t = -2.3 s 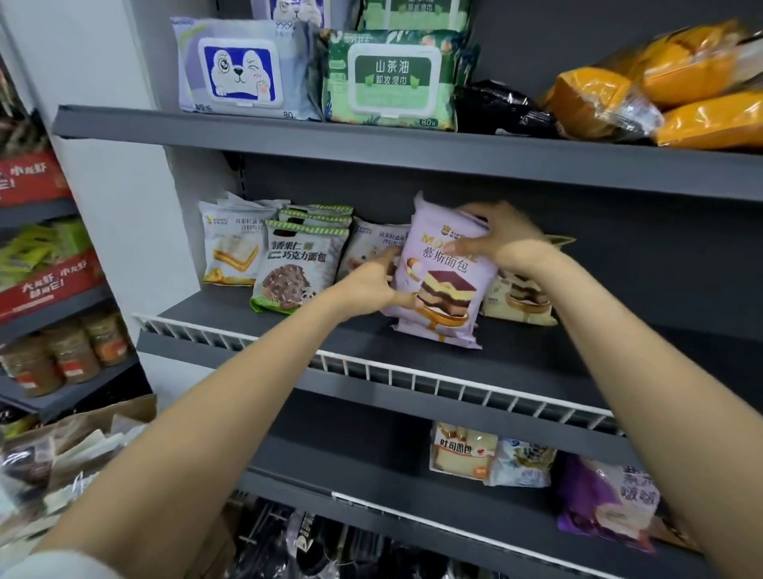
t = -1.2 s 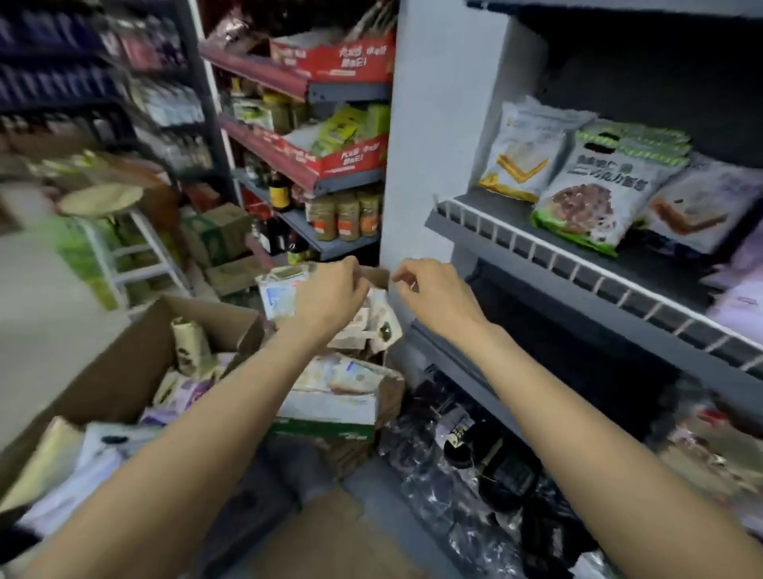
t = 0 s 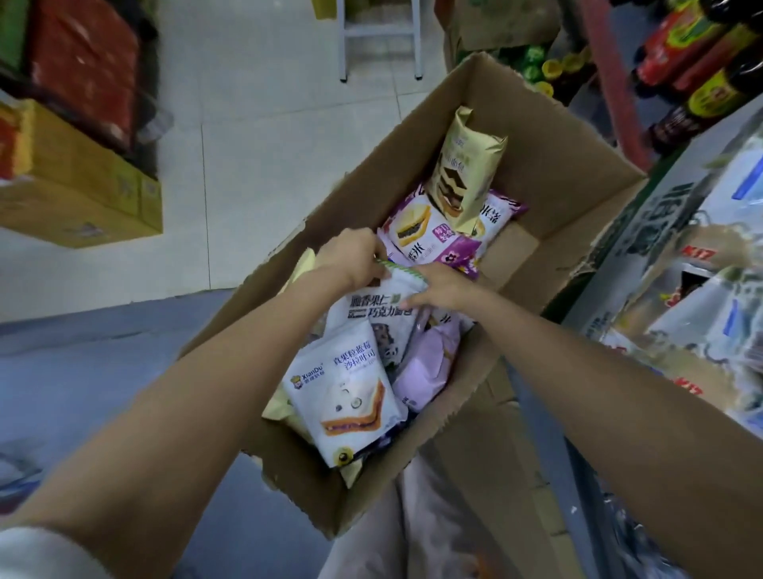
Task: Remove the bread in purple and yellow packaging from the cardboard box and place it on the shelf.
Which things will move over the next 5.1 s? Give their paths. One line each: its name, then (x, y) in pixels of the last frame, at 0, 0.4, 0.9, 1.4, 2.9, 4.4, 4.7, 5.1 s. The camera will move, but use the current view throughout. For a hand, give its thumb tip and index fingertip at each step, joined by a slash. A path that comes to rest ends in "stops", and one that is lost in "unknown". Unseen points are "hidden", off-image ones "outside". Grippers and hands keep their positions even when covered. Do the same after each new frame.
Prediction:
white and green chocolate bread pack: (377, 313) (402, 292) (425, 232) hidden hidden hidden hidden hidden
yellow mousse bread pack: (300, 270) (327, 282) (366, 301) (727, 477) hidden hidden hidden hidden
left hand: (388, 271)/(378, 264) (349, 280)/(343, 240) (355, 229)/(342, 218) unknown
right hand: (400, 310)/(402, 291) (424, 279)/(444, 250) (444, 233)/(472, 224) unknown

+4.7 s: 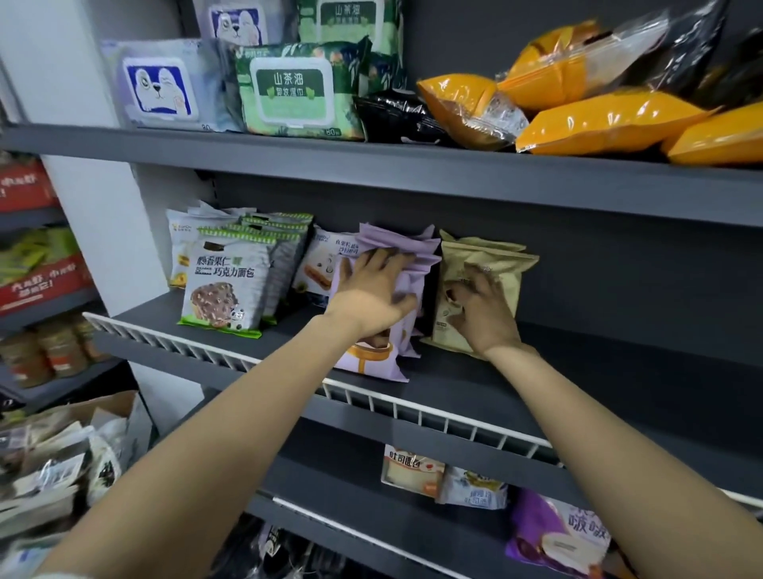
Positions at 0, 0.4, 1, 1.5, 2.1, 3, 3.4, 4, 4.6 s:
lilac mousse bread pack: (374, 325) (384, 311) stops
yellow mousse bread pack: (477, 298) (445, 307) (445, 307) (445, 307) (445, 307) (445, 307) (445, 307) (445, 307) hidden
yellow mousse bread pack: outside outside outside outside outside outside (151, 302) (485, 302) (471, 321)
white and magenta purple-rice bread pack: hidden hidden hidden outside outside outside (77, 338) (361, 320) (369, 322)
left hand: (412, 294)/(408, 255) (261, 294)/(264, 289) outside outside outside outside (91, 270)/(91, 263) (366, 264)/(375, 248) (399, 254)/(388, 251)
right hand: (451, 314)/(446, 282) (295, 287)/(283, 285) outside outside outside outside (196, 282)/(217, 244) (524, 253)/(538, 259) (349, 318)/(397, 259)

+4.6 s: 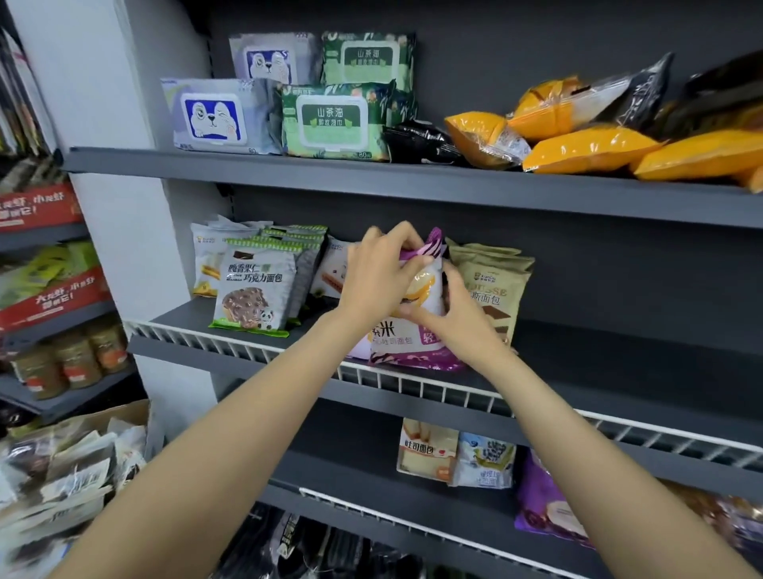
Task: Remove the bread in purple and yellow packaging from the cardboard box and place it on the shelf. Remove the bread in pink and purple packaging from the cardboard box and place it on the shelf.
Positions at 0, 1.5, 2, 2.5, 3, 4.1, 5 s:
white and magenta purple-rice bread pack: (412, 306) (530, 304) (548, 314) stops
blue-edged taro toast pack: outside outside outside outside outside outside (97, 366)
blue-edged taro toast pack: hidden hidden hidden hidden outside outside (198, 379)
left hand: (430, 253)/(420, 250) (508, 316)/(507, 260) (255, 328)/(263, 317) outside outside outside (125, 254)/(135, 263)
right hand: (393, 305)/(424, 259) (541, 284)/(544, 253) (279, 318)/(278, 329) outside outside outside (232, 264)/(246, 276)

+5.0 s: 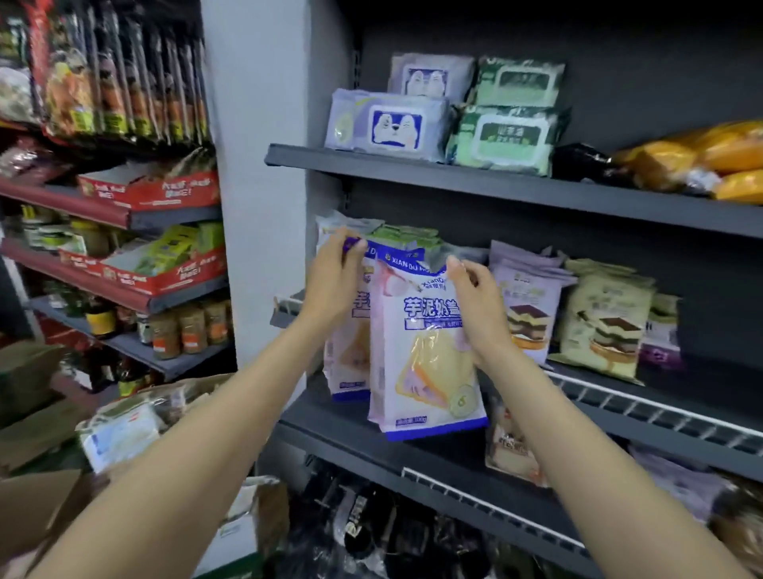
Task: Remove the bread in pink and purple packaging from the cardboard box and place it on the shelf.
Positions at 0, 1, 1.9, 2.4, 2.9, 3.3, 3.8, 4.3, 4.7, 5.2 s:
blue-edged taro toast pack: (354, 328) (629, 341) (696, 337) (728, 337) (742, 331) (736, 334) (747, 337) stops
blue-edged taro toast pack: (427, 349) outside outside outside hidden hidden hidden hidden hidden hidden
left hand: (361, 239)/(364, 247) (658, 257)/(640, 263) (705, 266)/(694, 267) (749, 269)/(749, 270) (752, 283)/(748, 273) (749, 297)/(743, 273) (633, 306)/(626, 302) (182, 461)/(176, 460) outside outside
right hand: (446, 257)/(441, 267) outside (752, 336)/outside outside outside outside (664, 316)/(644, 312) (229, 467)/(221, 474) outside outside

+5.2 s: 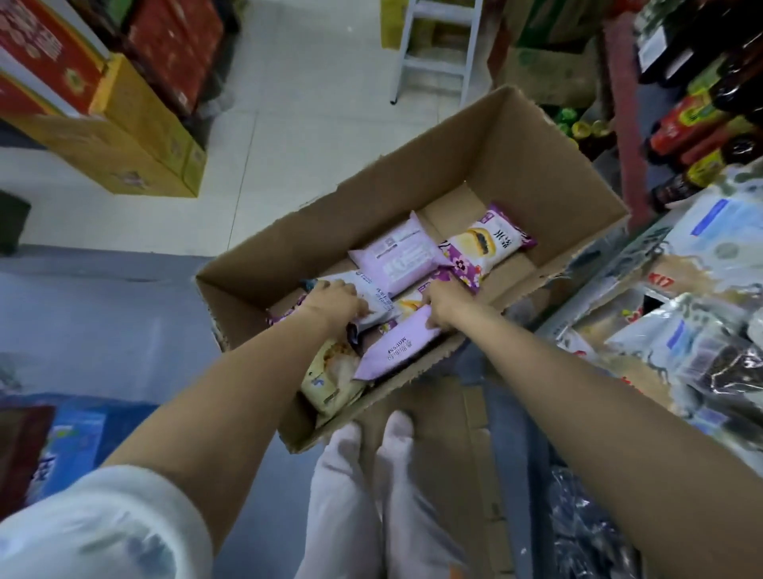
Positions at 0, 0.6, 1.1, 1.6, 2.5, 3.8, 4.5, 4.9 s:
lilac mousse bread pack: (399, 343) (482, 239) hidden hidden hidden hidden hidden hidden
white and navy sandwich toast pack: (355, 298) (389, 243) outside hidden hidden hidden hidden hidden
left hand: (352, 329)/(365, 306) (385, 198)/(388, 192) unknown
right hand: (432, 320)/(431, 308) (547, 194)/(545, 217) unknown

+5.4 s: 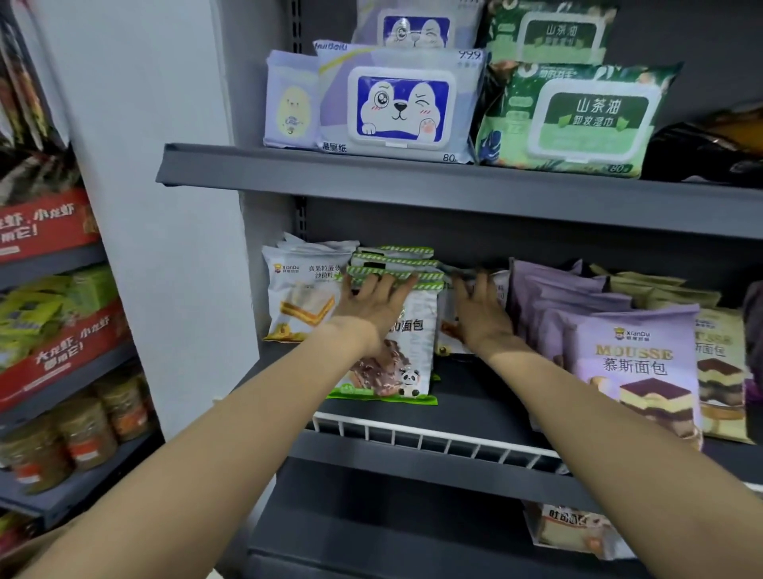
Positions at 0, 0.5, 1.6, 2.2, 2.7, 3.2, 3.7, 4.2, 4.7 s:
pale yellow round-bun bread pack: hidden hidden hidden hidden hidden hidden hidden outside (600, 513)
white and magenta purple-rice bread pack: hidden hidden hidden outside outside hidden hidden (346, 474) (752, 457)
left hand: (391, 363)/(410, 268) (387, 330)/(391, 280) unknown

